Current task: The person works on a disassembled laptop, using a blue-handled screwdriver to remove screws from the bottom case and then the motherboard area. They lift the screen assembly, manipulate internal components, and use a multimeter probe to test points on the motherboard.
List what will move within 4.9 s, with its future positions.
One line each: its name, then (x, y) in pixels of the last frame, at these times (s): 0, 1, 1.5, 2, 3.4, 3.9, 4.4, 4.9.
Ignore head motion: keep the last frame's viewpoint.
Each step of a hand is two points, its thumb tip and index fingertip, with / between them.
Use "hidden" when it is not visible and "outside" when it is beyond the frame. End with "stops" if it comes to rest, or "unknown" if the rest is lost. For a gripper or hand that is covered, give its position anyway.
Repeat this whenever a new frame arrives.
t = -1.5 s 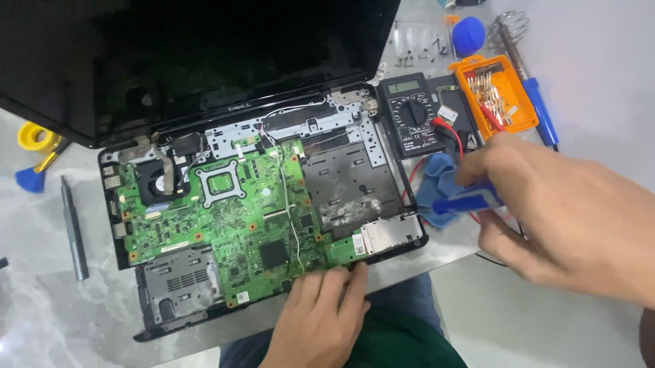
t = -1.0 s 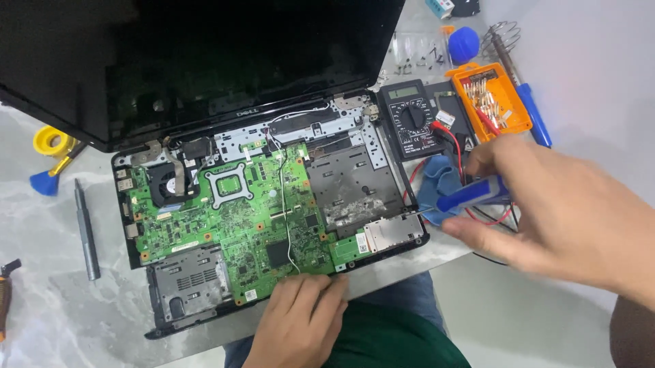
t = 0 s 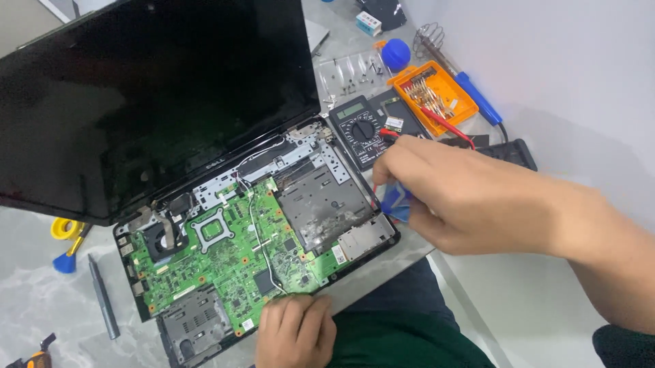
blue-handled screwdriver: (397, 203) (394, 191) (396, 200) (394, 192) (482, 184) (507, 247) (476, 228) (473, 218)
left hand: (328, 311)/(330, 301) (330, 308)/(330, 300) (331, 308)/(328, 303) (330, 310)/(328, 303) (364, 206)/(359, 209) (367, 66)/(370, 65) (360, 189)/(349, 192) (364, 306)/(349, 263)
right hand: (415, 210)/(388, 191) (389, 211)/(394, 180) (401, 225)/(379, 187) (387, 214)/(372, 175) (508, 182)/(510, 160) (541, 189)/(526, 218) (508, 176)/(508, 205) (510, 166)/(511, 195)

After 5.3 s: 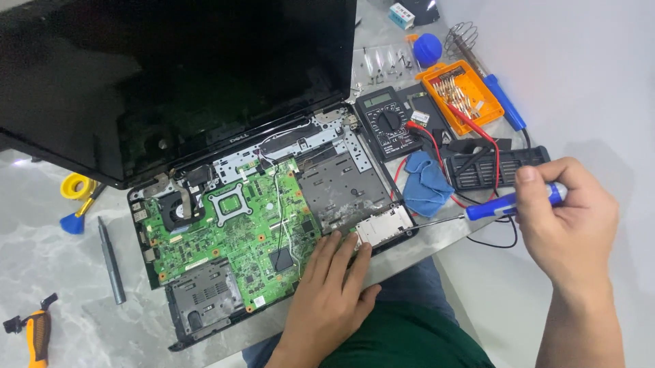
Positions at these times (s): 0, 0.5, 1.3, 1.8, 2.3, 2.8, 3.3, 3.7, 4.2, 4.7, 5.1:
blue-handled screwdriver: (487, 211) (468, 213) (462, 214) (431, 217) (433, 214) (435, 206) (436, 218) (442, 211) (449, 203) (445, 213) (443, 216)
right hand: (526, 168)/(530, 192) (495, 182)/(506, 197) (480, 189)/(500, 195) (431, 213)/(465, 198) (442, 204)/(477, 197) (463, 217)/(426, 195) (438, 245)/(420, 211) (449, 228)/(448, 198) (430, 227)/(454, 192) (447, 230)/(455, 201) (440, 234)/(438, 209)

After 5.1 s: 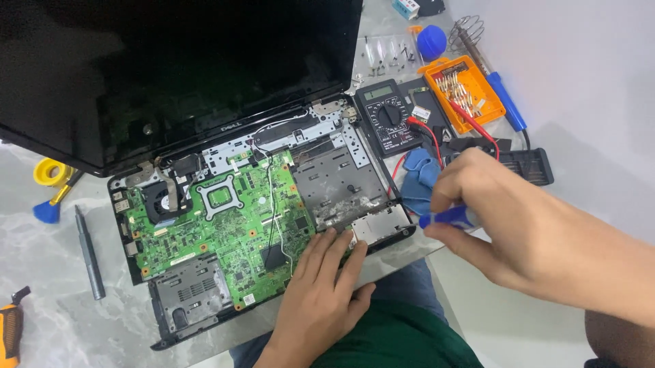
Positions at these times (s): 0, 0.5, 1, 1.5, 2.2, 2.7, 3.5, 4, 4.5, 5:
blue-handled screwdriver: (442, 218) (426, 220) (430, 217) (448, 211) (469, 214) (463, 213) (483, 219) (518, 203) (491, 227) (495, 274)
left hand: (373, 286)/(365, 245) (373, 285)/(365, 244) (372, 284)/(365, 245) (373, 283)/(366, 244) (377, 261)/(371, 233) (376, 260)/(371, 233) (407, 258)/(388, 223) (420, 196)/(400, 201) (422, 58)/(406, 46) (393, 226)/(368, 200)
right hand: (438, 236)/(438, 210) (441, 226)/(395, 191) (449, 230)/(408, 202) (478, 219)/(448, 200) (504, 219)/(487, 208) (496, 221)/(482, 209) (523, 214)/(513, 208) (564, 204)/(578, 173) (541, 205)/(528, 182) (458, 220)/(447, 220)

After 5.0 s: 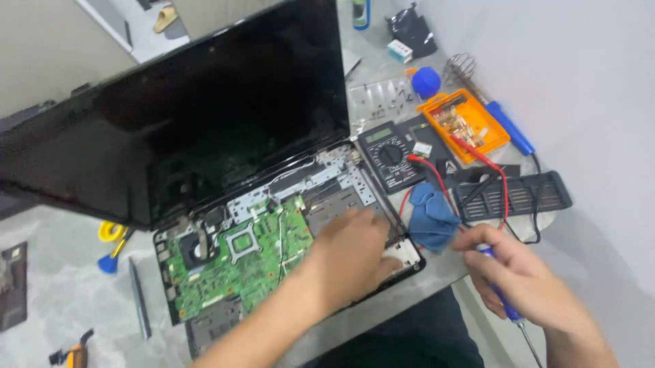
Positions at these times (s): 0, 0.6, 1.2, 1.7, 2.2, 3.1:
blue-handled screwdriver: (511, 309) (454, 277) (452, 275) stops
small green circuit board with silver card slot: (401, 258) (400, 262) (398, 262) (389, 261) (231, 298) (26, 243)
left hand: (401, 262)/(376, 238) (376, 278)/(371, 268) (381, 276)/(371, 271) (384, 275)/(378, 269) (225, 324)/(234, 292) (36, 231)/(13, 246)
right hand: (467, 253)/(456, 253) (420, 276)/(419, 257) (422, 276)/(424, 265) (422, 276)/(422, 257) (424, 274)/(424, 254) (418, 271)/(422, 258)

